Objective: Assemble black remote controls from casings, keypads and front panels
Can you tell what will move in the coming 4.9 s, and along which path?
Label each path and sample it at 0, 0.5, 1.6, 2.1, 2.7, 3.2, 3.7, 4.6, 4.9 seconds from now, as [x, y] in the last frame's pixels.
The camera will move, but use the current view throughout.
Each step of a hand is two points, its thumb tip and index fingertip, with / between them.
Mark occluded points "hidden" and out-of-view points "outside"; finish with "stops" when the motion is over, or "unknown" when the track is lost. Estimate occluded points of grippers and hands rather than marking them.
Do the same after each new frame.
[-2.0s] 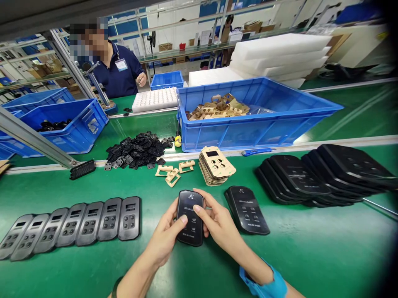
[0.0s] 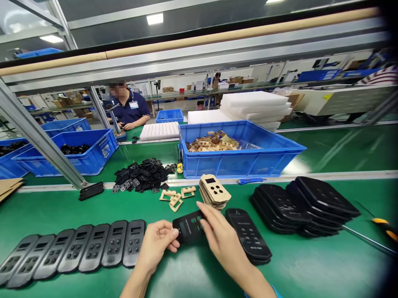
black printed front panel: [190, 228] [189, 243] [214, 225] [215, 229] [207, 236] [206, 236] [207, 237] [191, 236] [188, 238]
black remote casing: [134, 243] [134, 243] [161, 238] [172, 228] [182, 238] [181, 238] [182, 238] [184, 242] [186, 244]
tan backing paper: [176, 232] [184, 243] hidden hidden hidden hidden hidden hidden hidden
left hand: [180, 228]/[176, 233] [186, 238]/[182, 240] [160, 250]/[157, 217] [175, 242]/[160, 207] [183, 235]/[181, 219] [183, 244]/[180, 218] [182, 241]/[180, 219] [179, 230]/[183, 221] [178, 231]/[182, 221]
right hand: [200, 222]/[194, 204] [183, 266]/[179, 227] [226, 226]/[211, 204] [229, 224]/[209, 204] [214, 216]/[196, 208] [212, 215]/[192, 211] [211, 215]/[192, 211] [196, 225]/[192, 213] [192, 229]/[188, 218]

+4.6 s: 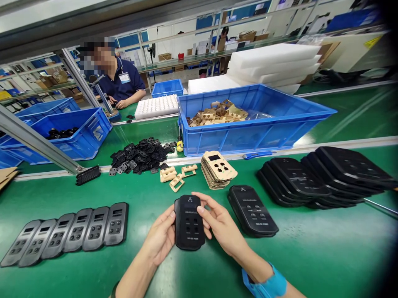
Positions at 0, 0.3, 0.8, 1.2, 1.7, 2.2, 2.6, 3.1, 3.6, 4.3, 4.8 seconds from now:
black printed front panel: [191, 222] [188, 224] [188, 224] [189, 226] [189, 222] [197, 218] [258, 208] stops
black remote casing: [184, 223] [187, 224] [187, 225] [188, 227] [187, 222] [195, 219] [252, 213] hidden hidden hidden hidden
black printed front panel: hidden hidden hidden hidden hidden hidden hidden [214, 163] [182, 218] [282, 195] [226, 201]
tan backing paper: [220, 166] [220, 166] [220, 166] [220, 166] [220, 166] [220, 166] [220, 166] [213, 161] [199, 180] [180, 206] [149, 205]
left hand: [179, 211]/[183, 202] [178, 212]/[182, 202] [181, 215]/[184, 202] [187, 221]/[185, 203] [198, 234]/[188, 203] [184, 225]/[182, 201] [176, 212]/[181, 201] [176, 213]/[180, 201] [173, 212]/[168, 218] [171, 202]/[166, 210] [146, 197]/[146, 196]
right hand: [197, 206]/[192, 194] [192, 210]/[188, 198] [191, 212]/[187, 198] [192, 212]/[188, 201] [194, 210]/[191, 199] [206, 202]/[202, 190] [259, 184]/[252, 178] [226, 174]/[208, 170] [180, 226]/[176, 198] [325, 211]/[274, 171] [240, 202]/[219, 183]

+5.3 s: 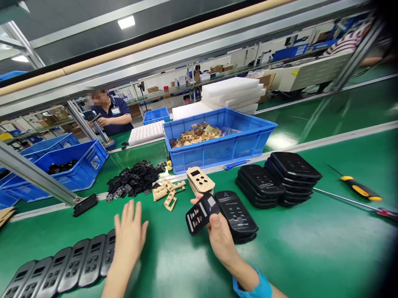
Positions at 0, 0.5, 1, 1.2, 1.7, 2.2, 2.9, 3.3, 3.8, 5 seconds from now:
black printed front panel: [202, 214] [197, 219] [194, 226] [198, 226] [199, 226] [201, 226] [199, 227] [200, 226] [199, 227] [194, 239]
black remote casing: [109, 252] [145, 237] [166, 227] [165, 228] [157, 222] [151, 219] [161, 233] [164, 235] [167, 241] [164, 235]
left hand: [141, 219]/[140, 204] [146, 245]/[138, 219] [165, 225]/[167, 213] [164, 227]/[166, 217] [160, 230]/[159, 216] [155, 224]/[153, 209] [166, 230]/[164, 220] [168, 235]/[163, 216] [173, 241]/[165, 218] [169, 241]/[164, 215]
right hand: [211, 211]/[197, 197] [208, 211]/[191, 202] [205, 208]/[189, 196] [205, 206]/[187, 197] [203, 203]/[184, 199] [204, 202]/[185, 198] [204, 203]/[184, 199] [203, 204]/[184, 200] [203, 204]/[183, 201] [194, 213]/[175, 219]

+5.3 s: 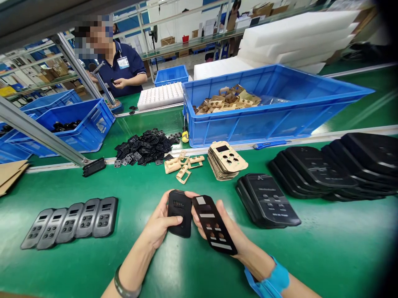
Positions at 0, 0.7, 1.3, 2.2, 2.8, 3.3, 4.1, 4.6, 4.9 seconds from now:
black printed front panel: [214, 224] [213, 221] [225, 215] [222, 213] [220, 231] [218, 235] [219, 231] [218, 224] [221, 224]
black remote casing: [180, 213] [180, 209] [166, 192] [174, 205] stops
small black rubber keypad: hidden hidden hidden [171, 211] [181, 214] [183, 217] [183, 213] [172, 205] [176, 212]
left hand: [184, 220]/[179, 192] [180, 210]/[175, 187] [165, 198]/[162, 178] [180, 211]/[179, 212] [182, 210]/[177, 205] [184, 215]/[183, 210] [146, 190]/[140, 179] [168, 205]/[174, 200] [169, 207]/[177, 198]
right hand: [216, 198]/[192, 210] [218, 195]/[190, 189] [233, 189]/[202, 182] [224, 188]/[198, 185] [206, 203]/[186, 213] [201, 208]/[185, 216] [205, 202]/[187, 213] [209, 196]/[191, 201] [211, 194]/[192, 200]

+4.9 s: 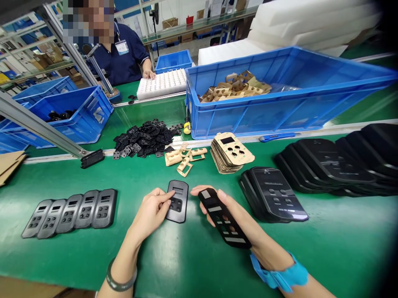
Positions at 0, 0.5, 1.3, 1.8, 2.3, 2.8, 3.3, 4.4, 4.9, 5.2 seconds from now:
black printed front panel: [224, 218] [225, 217] [230, 212] [223, 207] [200, 211] [198, 208] [198, 212] [231, 256] hidden hidden
black remote casing: [177, 201] [177, 201] [181, 198] [190, 206] [194, 211] [194, 210] [194, 212] [199, 210] [276, 196] hidden
small black rubber keypad: [176, 204] [176, 205] [179, 204] [189, 210] hidden hidden hidden hidden hidden hidden
left hand: [170, 200]/[177, 190] [179, 210]/[180, 199] [191, 211]/[168, 174] [189, 204]/[188, 190] [187, 200]/[193, 190] [186, 200]/[190, 191] [191, 205]/[193, 189] [207, 250]/[185, 185] [196, 225]/[196, 196] [191, 217]/[191, 196]
right hand: [214, 187]/[193, 193] [214, 187]/[192, 193] [221, 179]/[201, 181] [215, 185]/[208, 180] [205, 191]/[197, 185] [200, 196]/[194, 185] [198, 197]/[196, 180] [208, 190]/[205, 180] [281, 156]/[268, 149] unknown

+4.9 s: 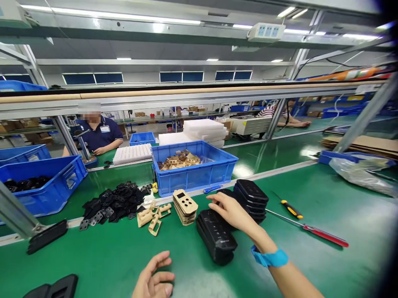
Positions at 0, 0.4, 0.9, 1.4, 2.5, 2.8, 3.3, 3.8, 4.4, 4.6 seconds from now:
black printed front panel: [185, 201] [181, 204] [174, 210] [160, 268] [180, 247] [185, 241] [184, 253] [167, 259] [165, 264] [166, 264]
black remote casing: [62, 289] [62, 289] [62, 289] [62, 289] outside [92, 295] [153, 252] [155, 260] [162, 261] [163, 261]
left hand: [169, 285]/[167, 254] [163, 275]/[163, 255] [150, 255]/[152, 243] [149, 257]/[146, 270] [100, 278]/[94, 254] outside/[87, 276] [153, 249]/[151, 234] [153, 253]/[155, 246] [156, 255]/[158, 246] [160, 259]/[158, 245]

